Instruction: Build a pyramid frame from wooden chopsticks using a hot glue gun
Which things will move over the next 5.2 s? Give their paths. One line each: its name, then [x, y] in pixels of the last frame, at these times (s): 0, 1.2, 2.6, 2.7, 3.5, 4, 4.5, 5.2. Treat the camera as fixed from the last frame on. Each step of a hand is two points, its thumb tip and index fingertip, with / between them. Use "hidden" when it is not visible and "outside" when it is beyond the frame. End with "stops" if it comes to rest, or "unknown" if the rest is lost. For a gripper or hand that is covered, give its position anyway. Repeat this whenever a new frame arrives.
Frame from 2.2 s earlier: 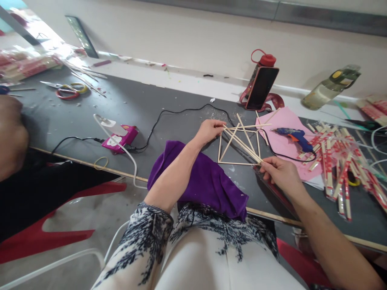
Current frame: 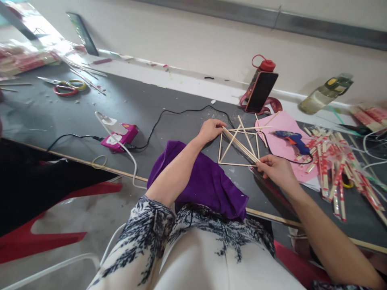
bunch of bare wooden chopsticks: [241, 146] [241, 145] [240, 146] [240, 146] [241, 146] [241, 146] [242, 147] [234, 133]
right hand: [258, 163]/[258, 165] [258, 163]/[258, 164] [258, 163]/[258, 165] [258, 163]/[258, 164] [258, 162]/[257, 164] [260, 164]/[259, 166] [261, 163]/[260, 164] [250, 154]/[251, 159]

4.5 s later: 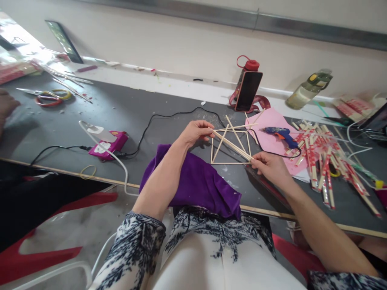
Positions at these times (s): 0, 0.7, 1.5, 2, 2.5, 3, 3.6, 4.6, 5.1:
bunch of bare wooden chopsticks: [232, 146] [224, 133] [191, 109] [193, 110] [197, 112] [196, 112] [207, 122] [217, 128] [219, 131]
empty clear and red chopstick wrapper: [275, 192] [275, 192] [292, 208] hidden hidden hidden hidden hidden hidden
left hand: [213, 132]/[213, 129] [215, 125]/[219, 125] [179, 106]/[181, 105] [183, 106]/[186, 105] [185, 106]/[187, 105] [184, 105]/[187, 104] [196, 109]/[198, 111] [211, 118]/[212, 119] [215, 121]/[216, 124]
right hand: [252, 160]/[252, 162] [240, 153]/[242, 157] [276, 189]/[275, 191] [254, 229]/[250, 229] [247, 216]/[250, 226] [233, 207]/[224, 196] [257, 184]/[251, 180] [238, 153]/[233, 147] [238, 155]/[233, 157]

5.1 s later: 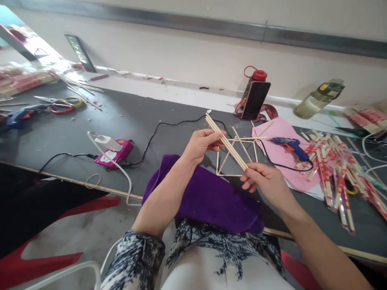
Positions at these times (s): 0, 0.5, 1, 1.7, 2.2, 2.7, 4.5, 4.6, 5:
bunch of bare wooden chopsticks: [227, 143] [231, 143] [255, 139] [291, 172] [286, 179] [280, 197] [286, 197] stops
single wooden chopstick: hidden hidden [229, 145] [220, 140] [221, 141] [222, 142] [223, 143] [221, 141] [221, 140]
left hand: [223, 134]/[225, 135] [229, 139]/[230, 137] [225, 135]/[224, 135] [213, 127]/[213, 127] [216, 128]/[216, 129] [218, 130]/[217, 131] [219, 132]/[219, 133] [217, 130]/[217, 131] [214, 127]/[214, 129]
right hand: [247, 170]/[241, 170] [249, 171]/[245, 174] [272, 174]/[265, 172] [311, 203]/[305, 204] [314, 206]/[308, 205] [317, 213]/[310, 208] unknown

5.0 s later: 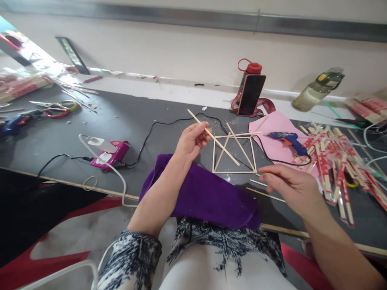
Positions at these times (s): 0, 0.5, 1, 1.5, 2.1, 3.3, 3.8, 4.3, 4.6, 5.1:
single wooden chopstick: [213, 138] [225, 144] [266, 171] [236, 155] stops
left hand: [205, 125]/[207, 127] [222, 141]/[224, 140] [212, 138]/[214, 134] [211, 139]/[215, 136] stops
right hand: [265, 176]/[259, 172] [258, 173]/[255, 169] [297, 201]/[294, 197] [258, 176]/[255, 175] [254, 172]/[253, 172] [257, 172]/[257, 172] [256, 172]/[255, 172] [257, 172]/[258, 173] stops

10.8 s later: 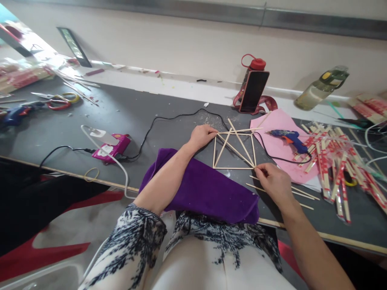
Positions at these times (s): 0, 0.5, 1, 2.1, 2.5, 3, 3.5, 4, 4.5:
single wooden chopstick: [236, 151] [236, 151] [236, 150] [236, 151] [236, 150] [236, 150] [236, 151] [235, 147] [226, 136]
right hand: [257, 169]/[257, 171] [257, 169]/[258, 171] [257, 169]/[257, 170] [257, 169]/[258, 171] [257, 169]/[257, 170] [257, 169]/[258, 170] [257, 169]/[257, 170] [255, 169]/[255, 170] [245, 157]/[245, 160]

